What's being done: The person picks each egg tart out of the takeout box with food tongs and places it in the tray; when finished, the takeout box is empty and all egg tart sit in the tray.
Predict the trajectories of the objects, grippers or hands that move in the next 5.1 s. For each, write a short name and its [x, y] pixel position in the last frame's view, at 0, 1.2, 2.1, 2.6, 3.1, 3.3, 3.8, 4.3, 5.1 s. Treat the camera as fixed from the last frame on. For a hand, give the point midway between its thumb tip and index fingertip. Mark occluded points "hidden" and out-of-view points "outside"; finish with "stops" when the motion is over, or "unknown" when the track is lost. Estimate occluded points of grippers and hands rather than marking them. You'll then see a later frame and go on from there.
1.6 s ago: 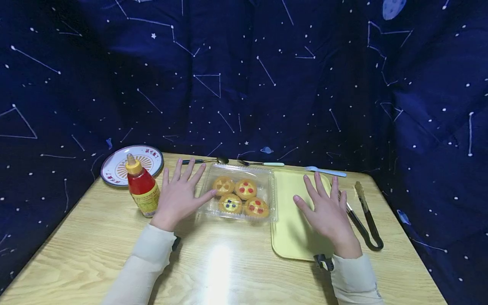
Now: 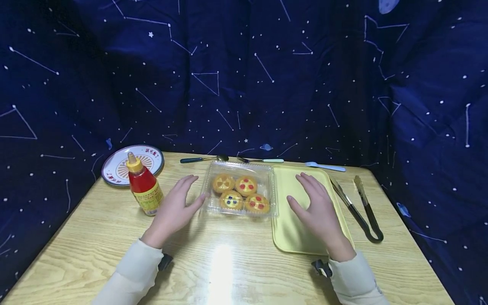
left hand: [207, 185] [203, 195] [206, 196] stops
right hand: [297, 187] [216, 193] [207, 197] [207, 195] [207, 196] [210, 196] [228, 195] [244, 197] [261, 198]

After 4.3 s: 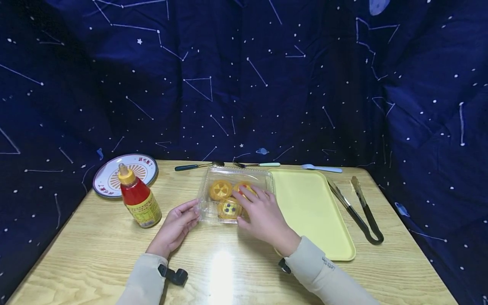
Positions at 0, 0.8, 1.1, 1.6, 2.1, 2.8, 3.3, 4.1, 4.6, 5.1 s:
clear plastic hinged takeout box: [237, 196] [236, 195] [236, 194] [236, 194] [235, 193] [236, 190] [238, 184] [239, 178] stops
right hand: [241, 204] [258, 204] [261, 204] [264, 203] [267, 198] [271, 170] [277, 149] [278, 154] [277, 158] [284, 160]

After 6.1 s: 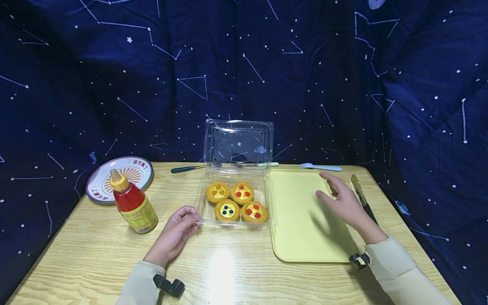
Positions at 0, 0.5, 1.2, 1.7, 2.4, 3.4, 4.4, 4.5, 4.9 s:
metal food tongs with black handles: [362, 212] [362, 212] [361, 211] [360, 211] [358, 210] [346, 189] [310, 181] [306, 181] [287, 181]
right hand: [323, 182] [343, 191] [358, 198] [358, 203] [361, 202] [356, 192] [318, 185] [314, 184] [295, 184]

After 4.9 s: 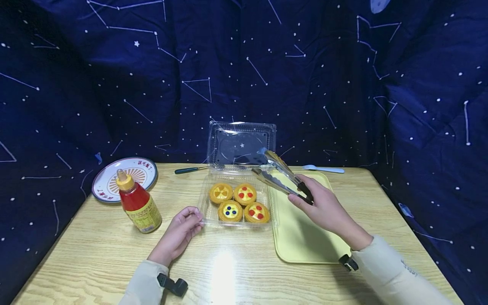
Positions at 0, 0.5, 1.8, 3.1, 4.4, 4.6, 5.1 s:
metal food tongs with black handles: [290, 181] [261, 186] [248, 194] [245, 195] [246, 195] [247, 192] [255, 189]
egg tart with yellow-orange fruit topping: [221, 193] [221, 193] [221, 193] [220, 193] [221, 192] [221, 189] [227, 184]
right hand: [297, 185] [271, 190] [252, 195] [250, 197] [251, 197] [251, 194] [260, 190]

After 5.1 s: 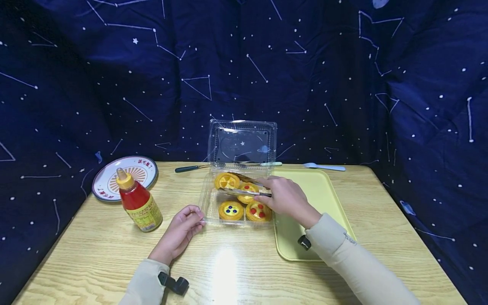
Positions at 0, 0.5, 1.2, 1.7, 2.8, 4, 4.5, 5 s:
metal food tongs with black handles: [255, 187] [274, 185] [309, 182] [319, 185] [314, 185] [301, 182] [286, 185] [277, 191]
egg tart with yellow-orange fruit topping: [227, 182] [243, 178] [279, 171] [292, 175] [289, 179] stops
right hand: [261, 189] [278, 188] [315, 184] [325, 187] [321, 188] [307, 185] [292, 187] [283, 193]

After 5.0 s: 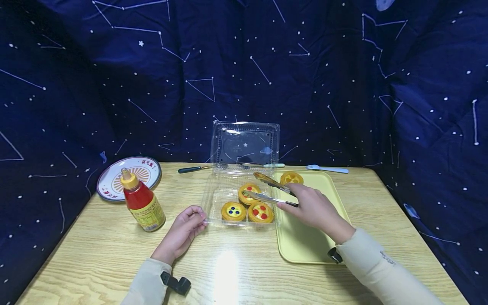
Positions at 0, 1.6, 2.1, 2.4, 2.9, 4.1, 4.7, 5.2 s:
metal food tongs with black handles: [279, 192] [272, 196] [271, 197] [271, 197] [269, 196] [295, 188] [317, 184] [331, 183]
egg tart with red fruit topping: [249, 194] [249, 194] [248, 194] [247, 194] [246, 193] [267, 178] [289, 173] [305, 171]
right hand: [286, 194] [278, 199] [278, 201] [278, 201] [274, 198] [299, 189] [321, 186] [336, 185]

